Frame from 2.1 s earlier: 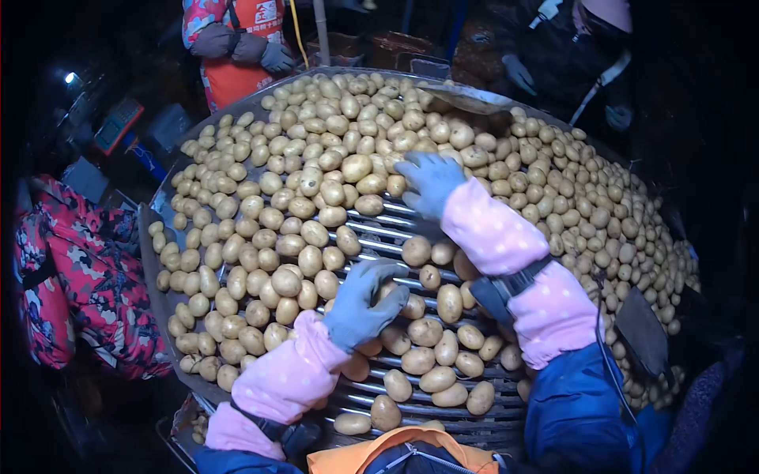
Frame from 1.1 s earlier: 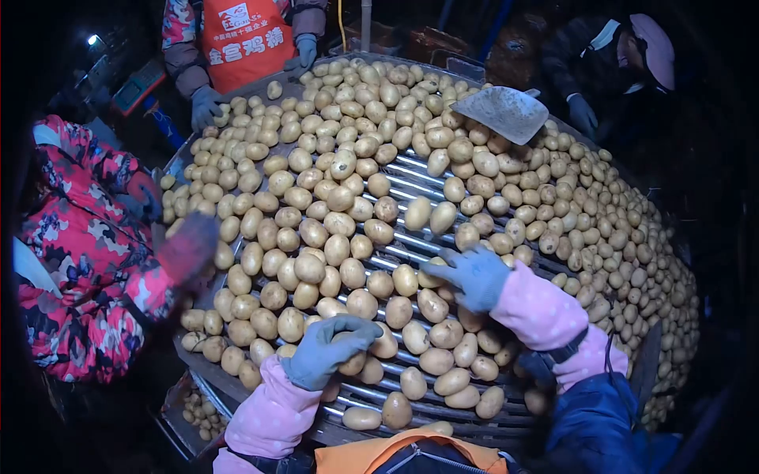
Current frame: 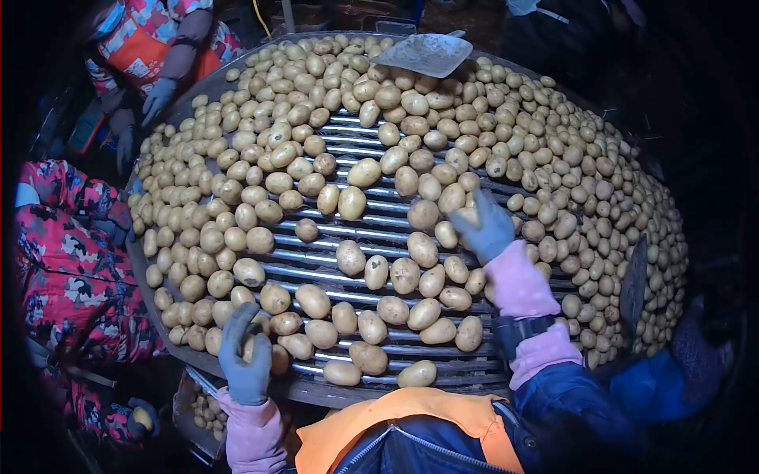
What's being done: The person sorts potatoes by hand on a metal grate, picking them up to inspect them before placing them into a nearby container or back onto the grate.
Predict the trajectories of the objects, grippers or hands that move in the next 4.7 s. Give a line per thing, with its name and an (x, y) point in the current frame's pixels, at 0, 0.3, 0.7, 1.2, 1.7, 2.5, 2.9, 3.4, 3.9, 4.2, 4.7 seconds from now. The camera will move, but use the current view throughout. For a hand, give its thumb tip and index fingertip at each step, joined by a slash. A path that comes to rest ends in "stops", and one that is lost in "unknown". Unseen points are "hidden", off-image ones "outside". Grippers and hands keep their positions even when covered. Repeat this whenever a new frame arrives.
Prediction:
oval golden potato: (251, 347) (278, 359) (277, 376) (265, 413) outside hidden hidden hidden hidden hidden hidden
round brownish potato: hidden (363, 225) (334, 238) (292, 445) outside hidden hidden hidden hidden hidden hidden
long pale potato: hidden hidden hidden hidden hidden hidden (386, 287) (366, 295) (345, 304) (343, 312) (311, 341)
left hand: (263, 341)/(253, 308) (256, 341)/(278, 325) (279, 386)/(275, 352) (237, 421)/(266, 396) outside (301, 330)/(300, 293) (334, 310)/(324, 281) (392, 297)/(405, 269) (335, 294)/(342, 269) (298, 291)/(337, 276) (291, 332)/(326, 311)
right hand: (429, 233)/(451, 192) (401, 270)/(403, 241) (339, 251)/(330, 217) (306, 344)/(287, 297) (362, 314)/(352, 280) (346, 370)/(319, 334) (491, 256)/(505, 235) (443, 289)/(442, 272) (401, 231)/(384, 217) (391, 218)/(380, 202) (332, 385)/(302, 341)

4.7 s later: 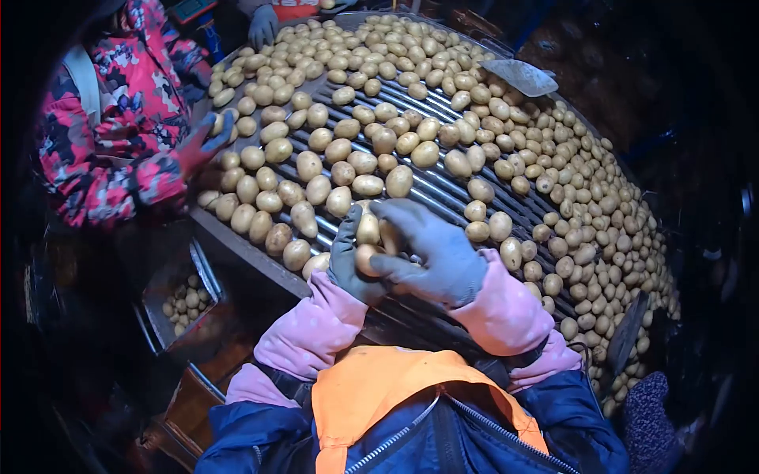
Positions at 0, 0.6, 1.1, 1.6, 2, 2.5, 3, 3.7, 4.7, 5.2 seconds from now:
long pale potato: (368, 225) (327, 249) hidden hidden hidden hidden hidden hidden hidden hidden
small tan potato: (370, 260) (324, 270) hidden hidden hidden hidden hidden hidden hidden hidden
left hand: (351, 212)/(390, 207) (328, 238)/(348, 218) (153, 316)/(159, 300) (407, 323)/(442, 305) (361, 227)/(374, 203) (419, 241)/(429, 220) (416, 260)/(427, 230) (469, 328)/(492, 315) (430, 271)/(442, 257) (431, 272)/(445, 258)
right hand: (377, 262)/(377, 203) (416, 242)/(418, 209) (414, 238)/(417, 211) (518, 275)/(543, 270) (522, 289)/(543, 274) (582, 333)/(586, 342) (599, 238)/(605, 252) (561, 240)/(566, 236) (595, 270)/(597, 267) (545, 208)/(547, 199)

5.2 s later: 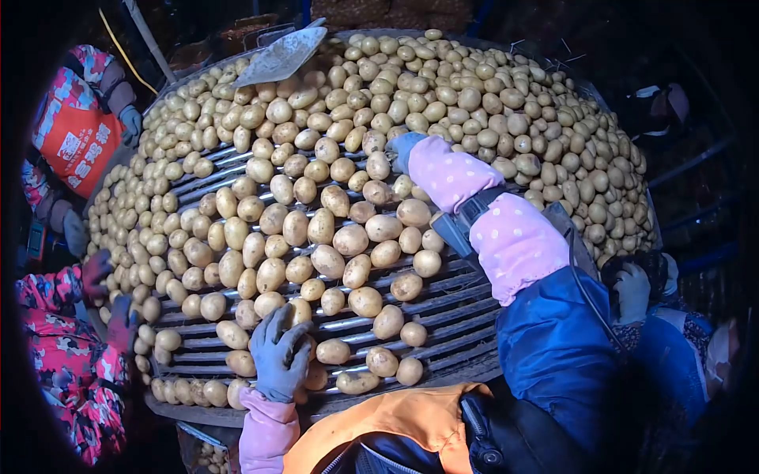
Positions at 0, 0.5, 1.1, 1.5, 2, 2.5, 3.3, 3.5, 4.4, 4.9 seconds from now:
thin dry plant stem: (389, 156) (544, 219) outside hidden hidden hidden hidden hidden hidden hidden
left hand: (308, 347)/(308, 328) (311, 346)/(312, 326) (324, 313)/(321, 290) (342, 306)/(343, 286) (332, 304)/(337, 286) (313, 342)/(317, 322) (373, 232)/(379, 202) (371, 206)/(387, 187) (372, 203)/(379, 192) (186, 302)/(174, 268)
right hand: (395, 164)/(393, 152) (584, 199)/(572, 186) outside outside outside (528, 453)/(533, 449) (413, 184)/(411, 165) (425, 220)/(422, 206) (431, 206)/(443, 174) (231, 257)/(239, 221)

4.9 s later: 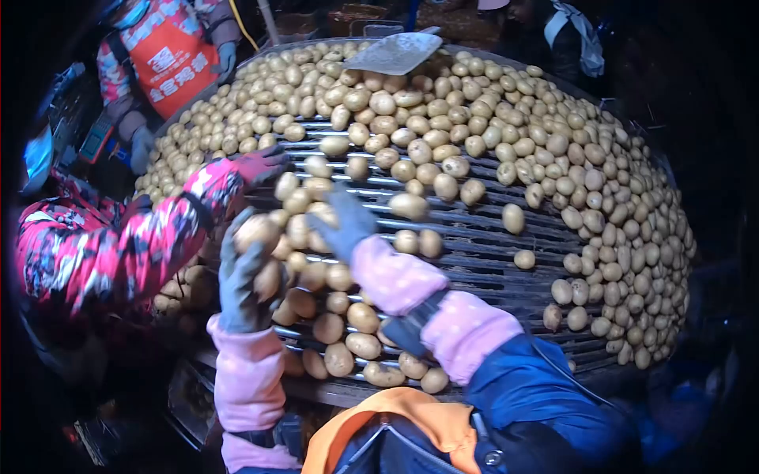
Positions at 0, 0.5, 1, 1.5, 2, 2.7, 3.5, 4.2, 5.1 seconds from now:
round pinkish potato: (256, 235) (225, 351) (210, 409) outside hidden hidden hidden hidden hidden
oval tan potato: (268, 280) (229, 382) (223, 436) outside hidden hidden hidden hidden hidden
left hand: (260, 247)/(255, 212) (206, 357)/(218, 338) (196, 410)/(207, 392) outside outside (279, 399)/(280, 389) (578, 354)/(593, 345) (457, 258)/(465, 243) (558, 133)/(554, 121)
right hand: (305, 222)/(323, 192) (437, 385)/(433, 330) (282, 324)/(266, 282) (318, 296)/(309, 268) (317, 296)/(311, 270) (228, 305)/(237, 259) (667, 245)/(670, 249) (536, 222)/(528, 201) (614, 149)/(612, 143)

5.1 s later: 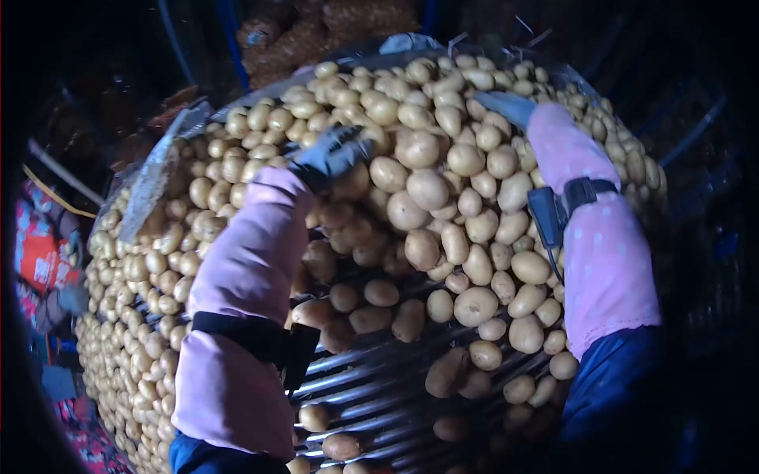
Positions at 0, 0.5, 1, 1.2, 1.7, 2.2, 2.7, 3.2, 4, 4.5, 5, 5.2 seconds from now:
left hand: (360, 150)/(356, 131) (310, 289)/(309, 265) (185, 379)/(174, 349) (176, 466)/(149, 435) outside (184, 460)/(154, 434) (208, 472)/(178, 443) outside/(195, 450) outside outside/(219, 456) outside/(166, 472) (182, 471)/(162, 451)
right hand: (477, 107)/(474, 97) (305, 247)/(300, 246) (202, 440)/(202, 381) outside/(246, 434) outside/(245, 464) outside (197, 431)/(175, 421) (206, 396)/(178, 360) outside/(226, 463) (160, 441)/(141, 425) (188, 472)/(160, 454) (207, 455)/(183, 429)

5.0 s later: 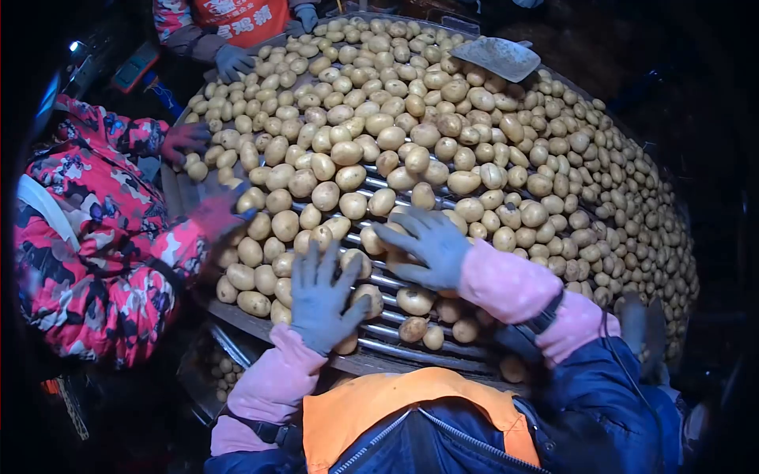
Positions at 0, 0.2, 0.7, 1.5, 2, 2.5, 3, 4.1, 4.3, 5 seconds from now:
small tan potato: hidden hidden hidden (440, 344) (411, 344) hidden hidden (285, 404) (230, 404) hidden
round brownish potato: hidden hidden hidden hidden hidden hidden hidden (274, 381) (214, 389) hidden
round tan potato: hidden hidden hidden hidden hidden hidden hidden (407, 337) (284, 373) hidden
left hand: (365, 297)/(359, 257) (347, 271)/(341, 234) (343, 290)/(343, 265) (426, 359)/(438, 336) (422, 354)/(423, 329) (381, 339)/(384, 313) (383, 329)/(389, 314) (249, 386)/(279, 364) (204, 396)/(212, 378) (219, 388)/(211, 380)
right hand: (398, 270)/(378, 232) (446, 260)/(445, 223) (392, 269)/(385, 232) (487, 321)/(491, 301) (465, 299)/(464, 278) (478, 328)/(465, 308) (471, 288)/(466, 273) (411, 364)/(386, 326) (299, 402)/(273, 367) (277, 355)/(278, 344)

